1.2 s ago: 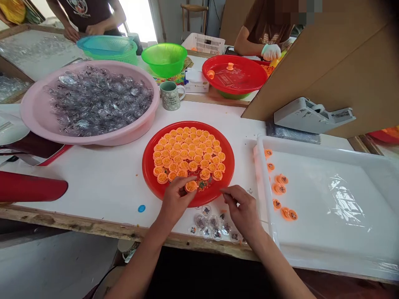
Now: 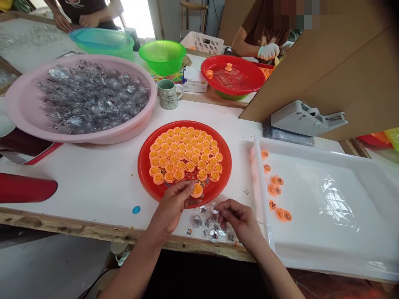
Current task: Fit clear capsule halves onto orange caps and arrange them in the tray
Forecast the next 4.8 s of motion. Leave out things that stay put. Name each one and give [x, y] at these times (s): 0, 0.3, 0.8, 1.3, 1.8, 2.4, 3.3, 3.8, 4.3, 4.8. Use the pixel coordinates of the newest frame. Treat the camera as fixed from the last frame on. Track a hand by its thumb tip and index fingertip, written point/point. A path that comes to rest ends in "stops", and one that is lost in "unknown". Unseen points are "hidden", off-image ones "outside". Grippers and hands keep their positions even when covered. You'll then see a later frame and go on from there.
orange cap: [197, 191] [199, 193] [210, 199] [211, 196] [216, 199] [215, 197] [216, 198] [213, 195] [213, 197] [287, 156]
clear capsule half: [216, 208] [223, 200] [212, 204] [212, 201] [216, 204] [214, 203] [216, 203] [214, 201] [213, 202] [287, 155]
left hand: [196, 183]/[200, 181] [197, 185]/[202, 183] [212, 193]/[215, 195] [215, 200]/[213, 191] [216, 208]/[216, 198] [216, 204]/[213, 190] [218, 205]/[220, 194] [214, 202]/[213, 189] [214, 204]/[214, 194] [206, 171]/[204, 169]
right hand: [218, 210]/[217, 212] [227, 204]/[225, 208] [220, 200]/[214, 204] [217, 200]/[219, 200] [223, 206]/[220, 206] [225, 206]/[221, 205] [226, 205]/[220, 204] [221, 201]/[220, 195] [216, 202]/[214, 200] [284, 154]/[285, 161]

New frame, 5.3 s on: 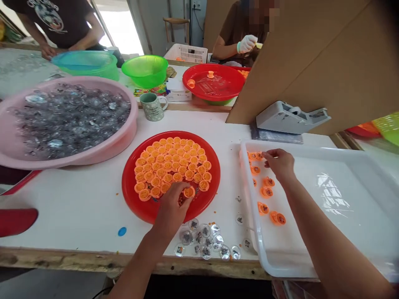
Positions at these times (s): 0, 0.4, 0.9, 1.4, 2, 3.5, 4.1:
orange cap: [188, 192] [182, 205] [177, 204] [177, 204] [179, 208] [173, 206] [184, 214]
clear capsule half: [186, 236] [186, 236] [186, 236] [186, 236] [184, 239] [187, 234] [197, 223]
left hand: [189, 194]/[190, 189] [187, 208]/[185, 197] [182, 209]/[180, 197] [182, 208]/[181, 197] [182, 208]/[181, 199] [175, 201]/[178, 195] [187, 209]/[189, 202]
right hand: [262, 153]/[263, 155] [202, 213]/[183, 206] [214, 214]/[208, 214] [202, 232]/[194, 233] [190, 251]/[186, 258] [191, 243]/[188, 248] [197, 225]/[201, 232]

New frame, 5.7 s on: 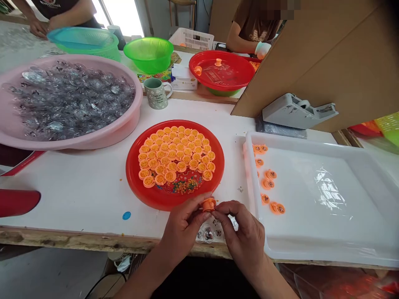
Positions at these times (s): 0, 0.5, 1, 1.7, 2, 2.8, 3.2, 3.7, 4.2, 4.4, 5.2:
orange cap: [209, 204] [208, 207] [212, 205] [211, 208] [216, 203] [271, 149] stops
orange cap: [207, 175] [207, 175] [207, 175] [207, 175] [207, 175] [209, 175] [198, 185] [189, 194] [202, 198] [205, 200] [214, 206]
clear capsule half: [209, 210] [208, 213] [211, 211] [211, 214] [216, 208] [271, 149] stops
left hand: [210, 212]/[213, 195] [210, 211]/[213, 200] [210, 209]/[213, 195] [209, 212]/[214, 201] [215, 206]/[219, 197] [206, 173]/[212, 175] [200, 185]/[199, 183] [199, 194]/[196, 188] [201, 191]/[204, 188] [205, 194]/[207, 190] [221, 209]/[222, 202]
right hand: [221, 211]/[219, 212] [221, 213]/[217, 209] [221, 211]/[219, 204] [222, 213]/[218, 207] [223, 206]/[219, 205] [275, 146]/[278, 150] [241, 223]/[224, 217] [232, 219]/[217, 209] [218, 215]/[222, 211] [221, 214]/[220, 209] [219, 207]/[219, 206]

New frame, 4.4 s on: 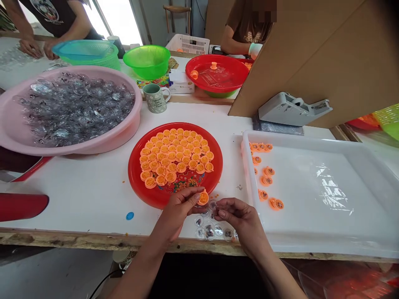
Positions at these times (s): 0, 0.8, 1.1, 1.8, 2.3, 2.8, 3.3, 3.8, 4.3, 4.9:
orange cap: [203, 198] [212, 203] [213, 201] [212, 201] [209, 203] [211, 199] [285, 151] [280, 145] [274, 148] [274, 148]
orange cap: [200, 169] [200, 169] [200, 169] [200, 169] [200, 169] [200, 169] [200, 166] [198, 176] [185, 192] [199, 200]
clear capsule half: [213, 205] [214, 206] [213, 206] [213, 207] [209, 209] [211, 204] [285, 151] [280, 145] [274, 147] [274, 147]
left hand: [204, 191]/[206, 189] [219, 206]/[220, 199] [215, 207]/[218, 195] [214, 208]/[211, 197] [215, 208]/[212, 196] [219, 205]/[215, 198] [204, 166]/[202, 164] [201, 174]/[199, 173] [194, 189]/[193, 185] [207, 204]/[207, 193]
right hand: [219, 210]/[219, 206] [218, 203]/[217, 203] [219, 206]/[219, 207] [216, 209]/[216, 212] [216, 210]/[215, 212] [218, 207]/[214, 198] [280, 153]/[286, 154] [276, 151]/[279, 149] [221, 209]/[213, 210] [225, 206]/[221, 201]

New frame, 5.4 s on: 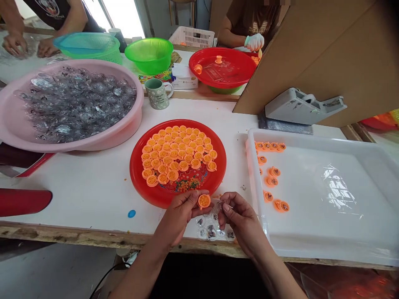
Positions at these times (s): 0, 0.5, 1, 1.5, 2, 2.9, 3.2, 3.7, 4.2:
orange cap: [204, 201] [200, 201] [197, 199] [198, 195] [206, 202] [211, 208] [212, 200] [229, 182] [269, 152]
clear capsule half: [217, 203] [212, 200] [208, 201] [210, 200] [208, 206] [211, 212] [211, 206] [229, 187] [268, 153]
left hand: [202, 189]/[209, 192] [200, 190]/[206, 194] [199, 190]/[203, 194] [202, 197]/[203, 190] [210, 207]/[215, 200] [212, 213]/[218, 204] [209, 205]/[209, 196] [227, 186]/[226, 178] [213, 172]/[214, 170]
right hand: [225, 203]/[222, 202] [213, 200]/[208, 190] [212, 201]/[211, 194] [213, 200]/[215, 196] [210, 204]/[212, 201] [215, 208]/[219, 211] [216, 205]/[214, 198] [234, 185]/[233, 184] [266, 151]/[269, 155]

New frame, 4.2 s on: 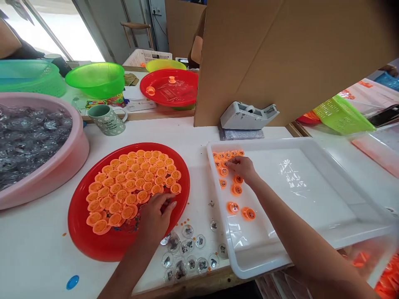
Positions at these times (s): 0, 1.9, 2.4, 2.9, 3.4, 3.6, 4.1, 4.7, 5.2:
orange cap: [176, 189] hidden [154, 219] [150, 230] [156, 234] [165, 235] [160, 235] [148, 237] [153, 235]
right hand: [227, 164]/[231, 166] [237, 165]/[239, 160] [196, 243]/[182, 240] [187, 250]/[191, 248] [174, 270]/[191, 262] [179, 259]/[190, 265] [190, 246]/[193, 244] [166, 273]/[164, 282] [176, 254]/[173, 255]

